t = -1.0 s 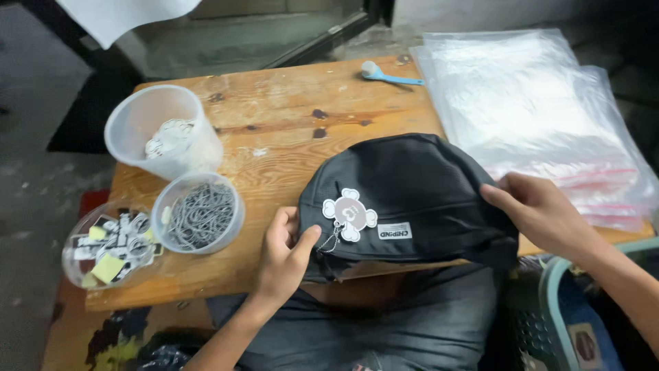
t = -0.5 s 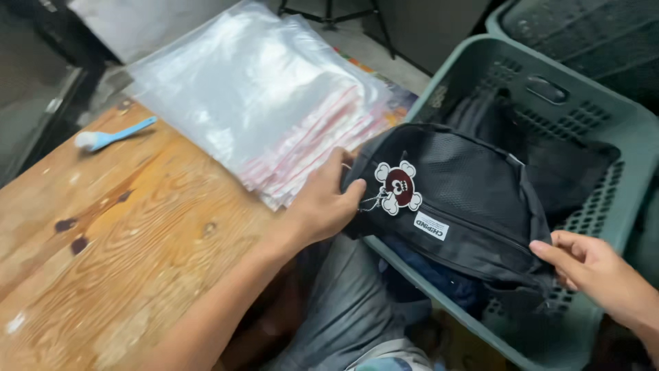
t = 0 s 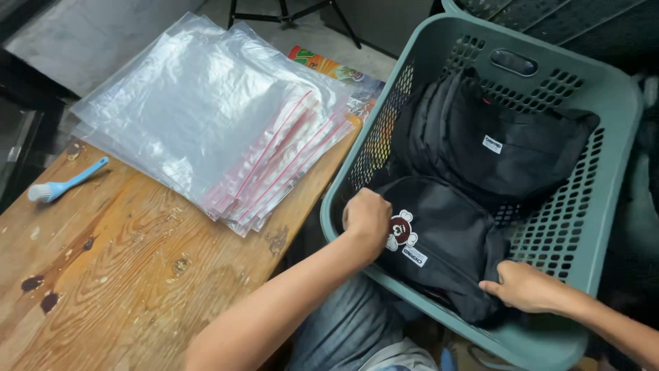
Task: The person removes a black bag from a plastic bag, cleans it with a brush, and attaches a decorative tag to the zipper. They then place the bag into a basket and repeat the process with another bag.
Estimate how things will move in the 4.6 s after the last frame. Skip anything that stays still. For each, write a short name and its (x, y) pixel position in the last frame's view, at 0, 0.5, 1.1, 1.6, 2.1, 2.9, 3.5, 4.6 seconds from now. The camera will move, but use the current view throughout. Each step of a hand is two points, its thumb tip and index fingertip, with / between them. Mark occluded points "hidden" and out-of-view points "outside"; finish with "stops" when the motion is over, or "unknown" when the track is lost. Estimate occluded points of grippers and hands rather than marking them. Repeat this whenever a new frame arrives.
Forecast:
black pouch with skull tag: (438, 245) (391, 234) (391, 234) hidden hidden hidden hidden hidden
clear zip plastic bag: hidden (207, 128) (154, 197) (84, 311) (74, 317) stops
small blue brush: (67, 182) (67, 182) (67, 182) (67, 182) (46, 182) (75, 298) (124, 334) (156, 323)
left hand: (372, 216)/(373, 219) (251, 193)/(254, 173) (179, 278)/(180, 258) outside outside outside outside outside
right hand: (479, 287)/(505, 291) (376, 189)/(387, 185) (228, 216)/(212, 193) (104, 216)/(114, 213) (58, 179)/(57, 175) (69, 298)/(72, 291) (130, 333)/(115, 334) (163, 322)/(148, 324)

